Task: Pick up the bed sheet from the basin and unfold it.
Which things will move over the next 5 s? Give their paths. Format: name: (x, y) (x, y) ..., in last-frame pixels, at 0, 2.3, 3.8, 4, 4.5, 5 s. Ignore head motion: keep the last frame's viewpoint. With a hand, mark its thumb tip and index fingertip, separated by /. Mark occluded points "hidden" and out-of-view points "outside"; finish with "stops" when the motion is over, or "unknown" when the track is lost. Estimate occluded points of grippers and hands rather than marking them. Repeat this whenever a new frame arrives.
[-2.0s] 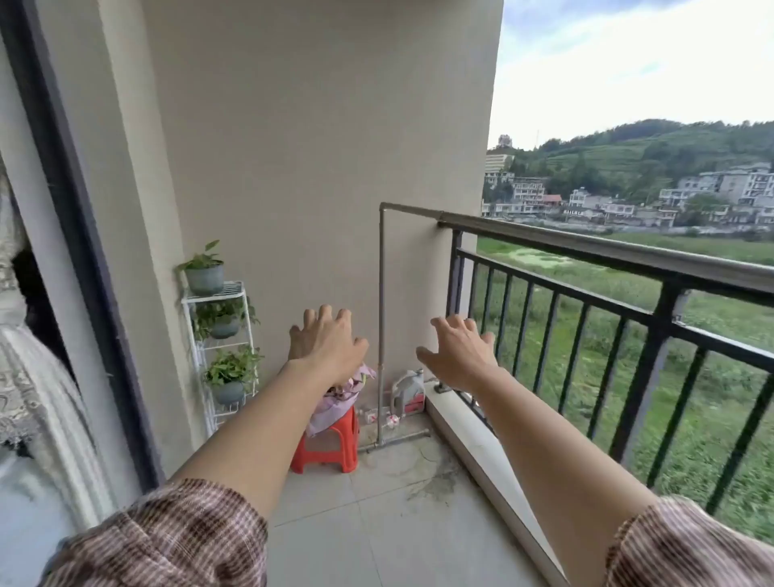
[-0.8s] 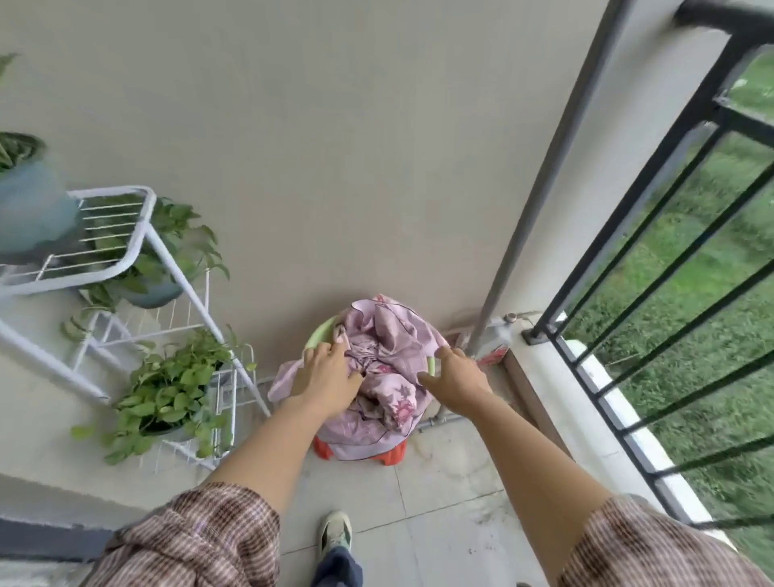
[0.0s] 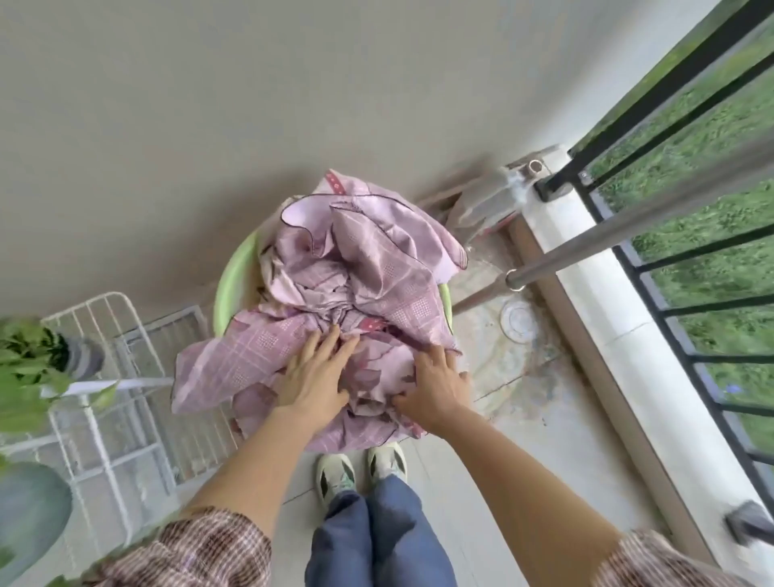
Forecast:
pink floral bed sheet: (351, 303) (415, 266) hidden hidden hidden hidden

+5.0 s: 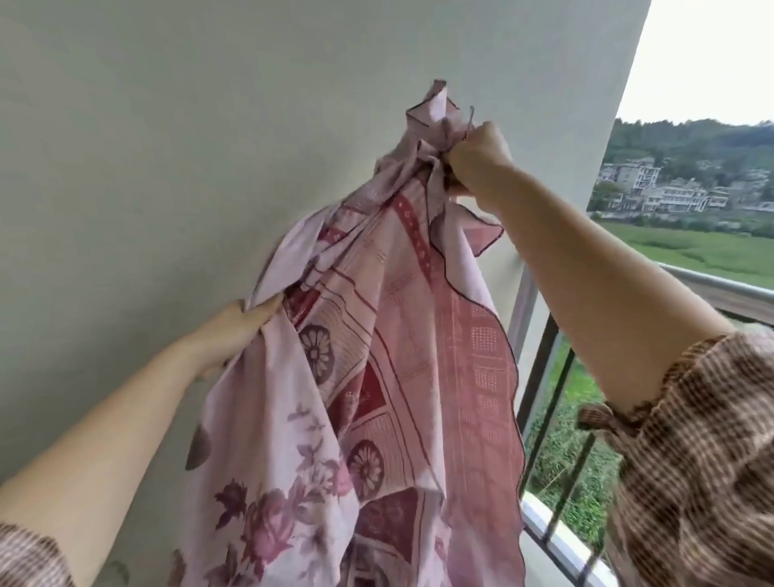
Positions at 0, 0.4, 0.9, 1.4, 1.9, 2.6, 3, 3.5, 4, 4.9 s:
pink floral bed sheet: (369, 387) (333, 407) (335, 402) (378, 413) (347, 415) (333, 518) (359, 555) (362, 549) (355, 575) (353, 501)
left hand: (285, 291)/(286, 297) (283, 229)/(307, 251) (278, 367)/(301, 363) (347, 464)/(362, 440) (281, 317)/(295, 324) (313, 418)/(331, 389) (318, 533)/(329, 488) (335, 446)/(352, 442) (315, 534)/(328, 485) (323, 404)/(314, 343)
right hand: (444, 151)/(445, 143) (350, 366)/(377, 311) (407, 217)/(397, 206) (415, 277)/(406, 272) (437, 247)/(439, 236) (394, 400)/(385, 408) (445, 469)/(426, 485) (447, 461)/(420, 439) (404, 493)/(393, 509) (365, 362)/(357, 355)

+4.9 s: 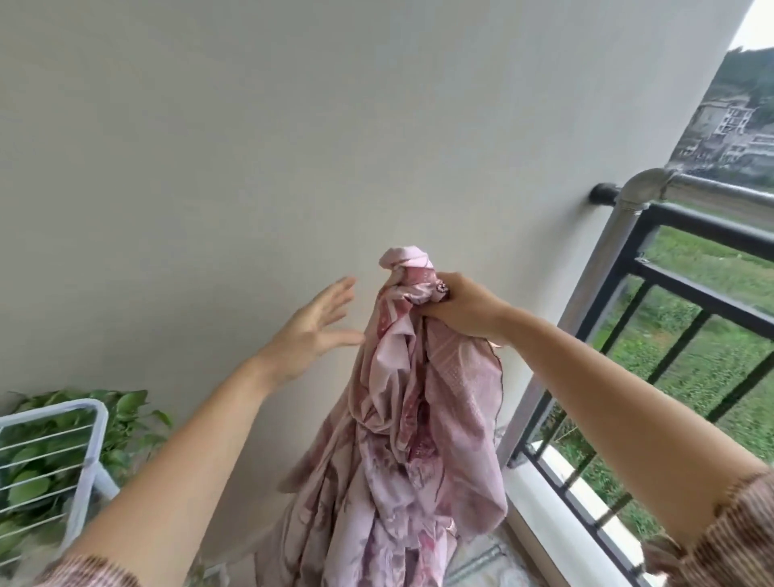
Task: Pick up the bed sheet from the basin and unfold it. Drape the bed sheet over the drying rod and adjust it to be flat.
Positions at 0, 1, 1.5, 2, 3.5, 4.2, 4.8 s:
pink floral bed sheet: (399, 442) (722, 214) outside outside outside outside outside
left hand: (375, 346)/(365, 283) outside outside outside outside outside outside

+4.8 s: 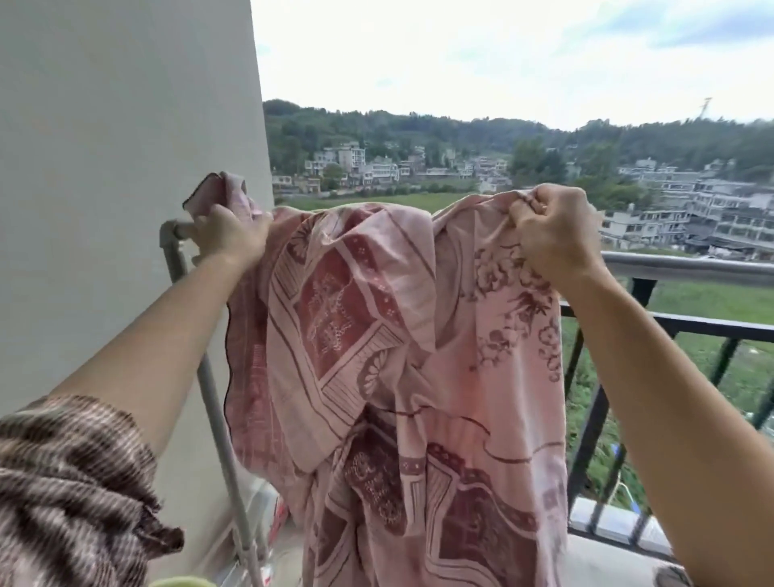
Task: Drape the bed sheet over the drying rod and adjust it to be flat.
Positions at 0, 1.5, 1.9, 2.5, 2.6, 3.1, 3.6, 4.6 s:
pink floral bed sheet: (399, 387) (444, 372) (509, 363) (717, 443) (752, 412) outside outside outside
left hand: (264, 210)/(228, 219) (497, 271)/(462, 283) (547, 156)/(531, 190) (650, 286)/(666, 304) (767, 146)/(736, 170) outside (676, 214)/(643, 198) (702, 245)/(678, 213)
right hand: (517, 196)/(515, 213) (500, 244)/(485, 240) (556, 154)/(561, 171) (737, 204)/(712, 216) outside/(763, 144) outside outside outside

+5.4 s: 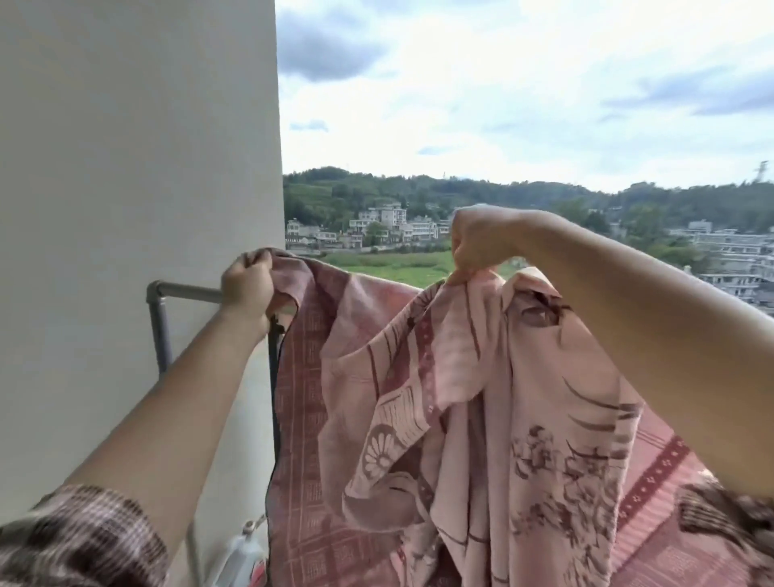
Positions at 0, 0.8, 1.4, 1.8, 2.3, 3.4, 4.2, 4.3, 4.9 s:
pink floral bed sheet: (466, 424) (415, 424) (395, 453) (448, 492) (575, 538) outside outside outside hidden
left hand: (269, 254)/(279, 259) (359, 328)/(327, 311) (258, 278)/(232, 264) (385, 330)/(353, 285) (753, 457)/(734, 423) outside outside outside outside
right hand: (455, 273)/(470, 268) (395, 293)/(418, 284) (364, 279)/(363, 259) (498, 273)/(492, 278) outside outside outside outside outside

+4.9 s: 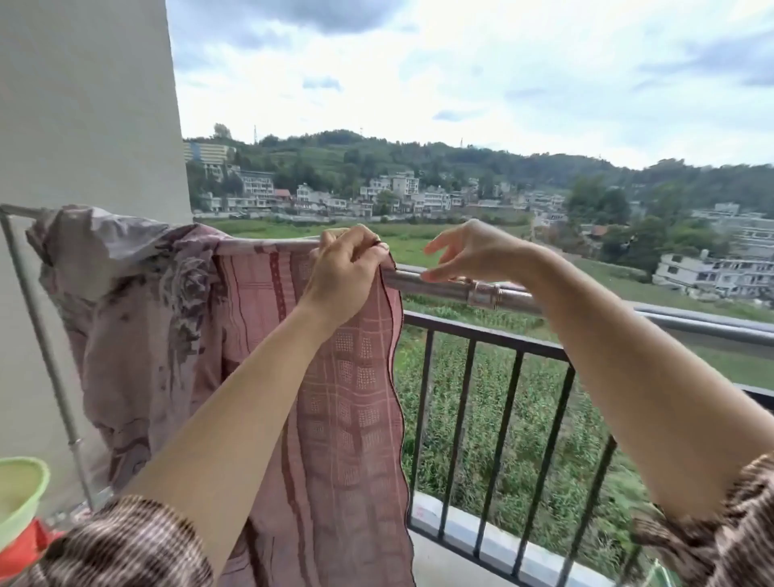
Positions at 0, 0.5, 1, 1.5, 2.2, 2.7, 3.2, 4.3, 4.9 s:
pink floral bed sheet: (236, 381) (252, 396) (458, 494) (695, 584) (543, 476) (448, 421) (406, 402) (210, 340) (158, 319)
left hand: (385, 244)/(389, 262) (430, 289)/(424, 309) (698, 356)/(698, 387) outside (451, 328)/(439, 302) (424, 284)/(428, 274) (221, 256)/(226, 261) (138, 246)/(135, 256) (52, 179)/(61, 198)
right hand: (427, 277)/(423, 258) (452, 248)/(435, 256) (699, 272)/(653, 276) outside (590, 318)/(570, 304) (518, 306)/(507, 310) (616, 308)/(607, 322) (197, 238)/(202, 243) (174, 225)/(171, 240)

